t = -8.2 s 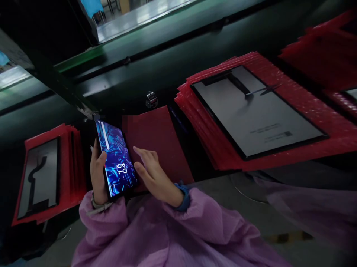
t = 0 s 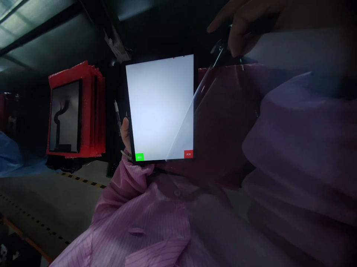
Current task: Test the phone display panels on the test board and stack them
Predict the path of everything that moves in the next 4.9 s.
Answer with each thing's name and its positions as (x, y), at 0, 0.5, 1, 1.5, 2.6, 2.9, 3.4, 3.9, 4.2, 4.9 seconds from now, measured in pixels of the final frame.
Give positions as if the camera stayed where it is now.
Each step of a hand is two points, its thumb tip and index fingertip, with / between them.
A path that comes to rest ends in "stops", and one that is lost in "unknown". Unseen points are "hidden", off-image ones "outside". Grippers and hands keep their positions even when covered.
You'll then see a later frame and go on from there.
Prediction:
display panel with black flex cable: (162, 108) (162, 110) (158, 110) (154, 112) (198, 114) (198, 116) (200, 115) (200, 118) (232, 118) (196, 112)
left hand: (122, 118)/(135, 107) (120, 120)/(140, 112) (121, 115)/(145, 97) (124, 115)/(140, 108) unknown
right hand: (274, 9)/(232, 56) (215, 38)/(203, 58) (149, 130)/(138, 75) (158, 107)/(148, 113) (202, 42)/(208, 13) (204, 44)/(207, 15) (207, 42)/(210, 10) (220, 38)/outside (301, 39)/outside (231, 69)/(229, 51)

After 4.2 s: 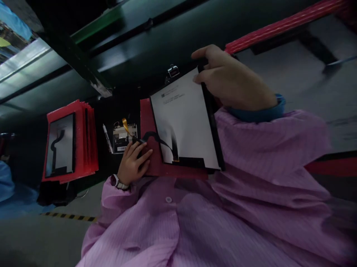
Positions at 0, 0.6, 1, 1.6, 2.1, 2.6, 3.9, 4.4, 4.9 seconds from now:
display panel with black flex cable: (185, 125) (167, 125) (168, 125) (168, 125) (168, 125) (168, 125) (159, 130) (53, 144) (60, 144)
red bubble wrap sleeve: (156, 145) (156, 145) (156, 145) (156, 145) (156, 145) (156, 145) (158, 146) (58, 152) (64, 150)
left hand: (147, 159)/(153, 151) (142, 154)/(144, 140) (130, 129)/(130, 118) (137, 131)/(138, 134) (139, 131)/(140, 135) (127, 125)/(109, 109) (137, 152)/(133, 141) (45, 159)/(41, 168) (45, 163)/(37, 160)
right hand: (196, 80)/(190, 58) (180, 95)/(175, 86) (155, 106)/(153, 102) (144, 130)/(144, 132) (142, 130)/(144, 133) (158, 98)/(157, 107) (181, 75)/(178, 69) (148, 115)/(144, 106) (150, 118)/(145, 111)

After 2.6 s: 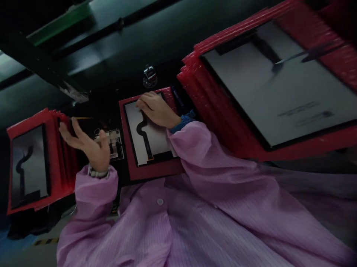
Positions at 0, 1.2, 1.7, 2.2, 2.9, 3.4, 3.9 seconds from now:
display panel with black flex cable: (152, 130) (142, 135) (7, 173) (24, 165) stops
red bubble wrap sleeve: (155, 163) (143, 152) (19, 179) (50, 165) stops
left hand: (108, 134)/(85, 119) (122, 162)/(117, 150) (7, 188)/(2, 200) (8, 193)/outside (171, 167)/(185, 157) (172, 163)/(185, 153) (199, 156)/(199, 145)
right hand: (137, 103)/(138, 111) (156, 80)/(153, 73) (130, 121)/(125, 111) (133, 123)/(126, 116) (186, 141)/(179, 129) (262, 138)/(259, 134) (287, 150)/(272, 147)

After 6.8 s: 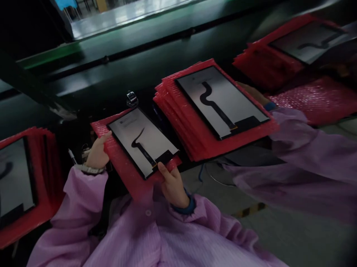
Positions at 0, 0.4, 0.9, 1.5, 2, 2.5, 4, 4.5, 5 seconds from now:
display panel with black flex cable: (142, 141) (144, 135) (146, 135) (145, 136) (137, 139) (137, 139) (134, 139) stops
red bubble wrap sleeve: (136, 152) (138, 145) (138, 146) (138, 146) (135, 145) stops
orange test board ribbon cable: (91, 131) (91, 131) (91, 131) (91, 131) (91, 131) (91, 131) (82, 128) (109, 137) (117, 145)
left hand: (112, 132)/(115, 129) (131, 146)/(122, 132) (140, 154)/(126, 134) (135, 155)/(118, 136) (125, 152)/(111, 128) (125, 150)/(115, 133) (89, 128)/(77, 123) (110, 136)/(114, 135) (118, 144)/(121, 148)
right hand: (160, 162)/(159, 153) (155, 157)/(157, 150) (174, 148)/(176, 146) (169, 151)/(176, 148) (157, 156)/(164, 154) (158, 153)/(165, 151) (116, 138)/(125, 146) (121, 141)/(129, 147) (119, 144)/(125, 148)

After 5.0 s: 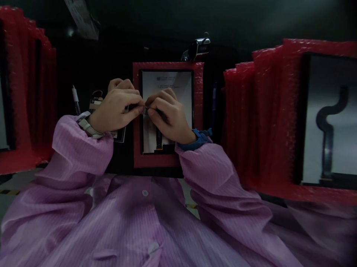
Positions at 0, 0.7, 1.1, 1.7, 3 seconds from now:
orange test board ribbon cable: (139, 107) (141, 106) (142, 105) (141, 103) (115, 103)
left hand: (144, 108)/(142, 114) (144, 109)/(142, 114) (147, 109)/(142, 114) (147, 102)/(141, 106) (106, 134)/(118, 125)
right hand: (148, 109)/(151, 117) (149, 107)/(150, 117) (147, 109)/(148, 116) (153, 109)/(144, 112) (182, 124)/(177, 117)

